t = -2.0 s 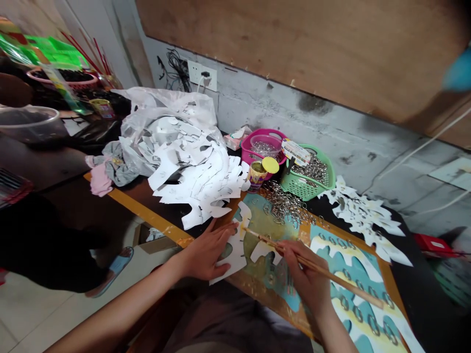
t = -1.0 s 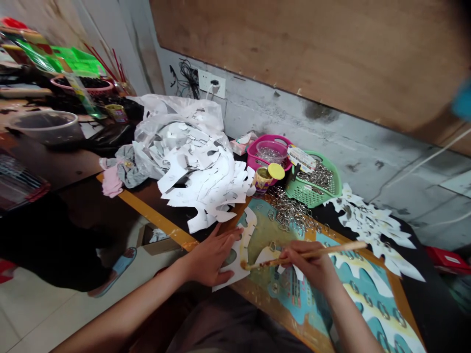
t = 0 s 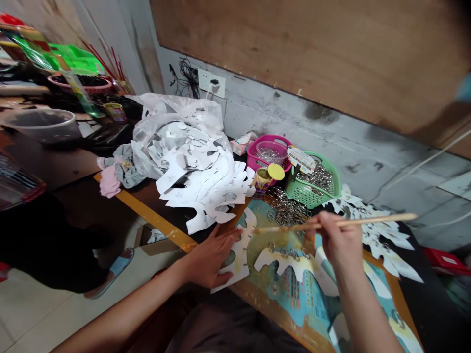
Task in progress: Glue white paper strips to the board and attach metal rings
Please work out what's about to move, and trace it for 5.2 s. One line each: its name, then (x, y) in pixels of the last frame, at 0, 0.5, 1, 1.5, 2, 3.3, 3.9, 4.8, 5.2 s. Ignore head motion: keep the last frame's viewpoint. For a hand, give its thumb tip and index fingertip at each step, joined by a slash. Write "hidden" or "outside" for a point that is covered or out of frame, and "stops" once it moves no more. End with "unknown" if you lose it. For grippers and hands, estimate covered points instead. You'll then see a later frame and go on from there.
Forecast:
long wooden glue brush: (333, 225) (287, 162) (315, 196) (310, 252) (307, 250) (317, 273) (316, 271) (315, 252) (307, 249)
right hand: (318, 215)/(309, 223) (273, 161)/(274, 171) (316, 185)/(309, 194) (291, 248)/(287, 249) (290, 250)/(284, 253) (294, 267)/(287, 273) (294, 265)/(288, 272) (290, 245)/(289, 246) (290, 243)/(287, 244)

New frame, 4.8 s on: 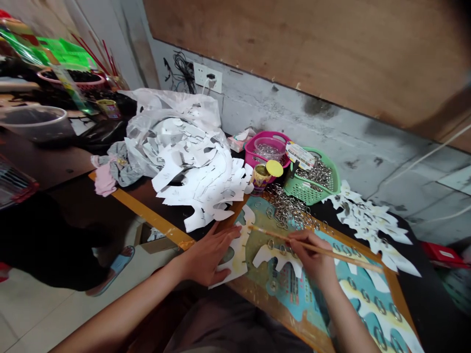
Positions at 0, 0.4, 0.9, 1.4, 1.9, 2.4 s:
long wooden glue brush: (313, 248) (305, 245) (304, 244) (301, 248) (309, 249) (311, 253)
left hand: (225, 270)/(242, 236) (224, 270)/(243, 235) (230, 269)/(243, 232) (239, 214)/(249, 209) stops
right hand: (287, 242)/(287, 243) (287, 240)/(285, 241) (286, 236)/(283, 236) (285, 237)/(279, 234) (286, 239)/(279, 235) (290, 242)/(282, 239)

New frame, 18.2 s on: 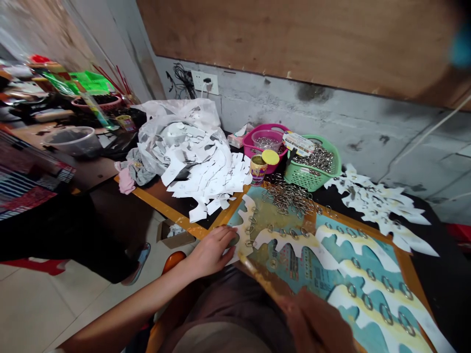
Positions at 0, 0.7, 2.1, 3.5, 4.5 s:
long wooden glue brush: (287, 309) (274, 146) (299, 241) (348, 266) (342, 267)
left hand: (233, 247)/(239, 241) (230, 247)/(239, 238) (232, 248)/(240, 237) (243, 232)/(244, 225) (245, 231)/(255, 222)
right hand: (292, 302)/(285, 315) (262, 147)/(264, 154) (276, 236)/(271, 239) (344, 256)/(333, 255) (330, 255)/(322, 254)

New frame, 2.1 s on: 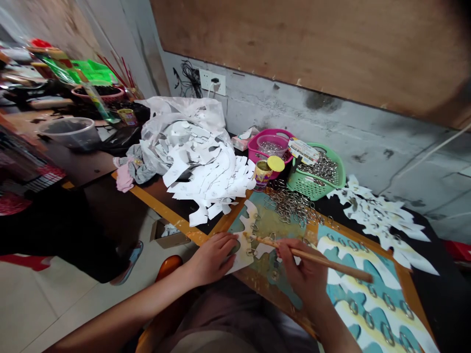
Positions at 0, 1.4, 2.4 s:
long wooden glue brush: (308, 256) (357, 286) (350, 286)
left hand: (233, 256)/(242, 245) (245, 240)/(247, 233) (248, 239)/(258, 230)
right hand: (282, 249)/(277, 252) (354, 275)/(341, 273) (337, 272)/(328, 270)

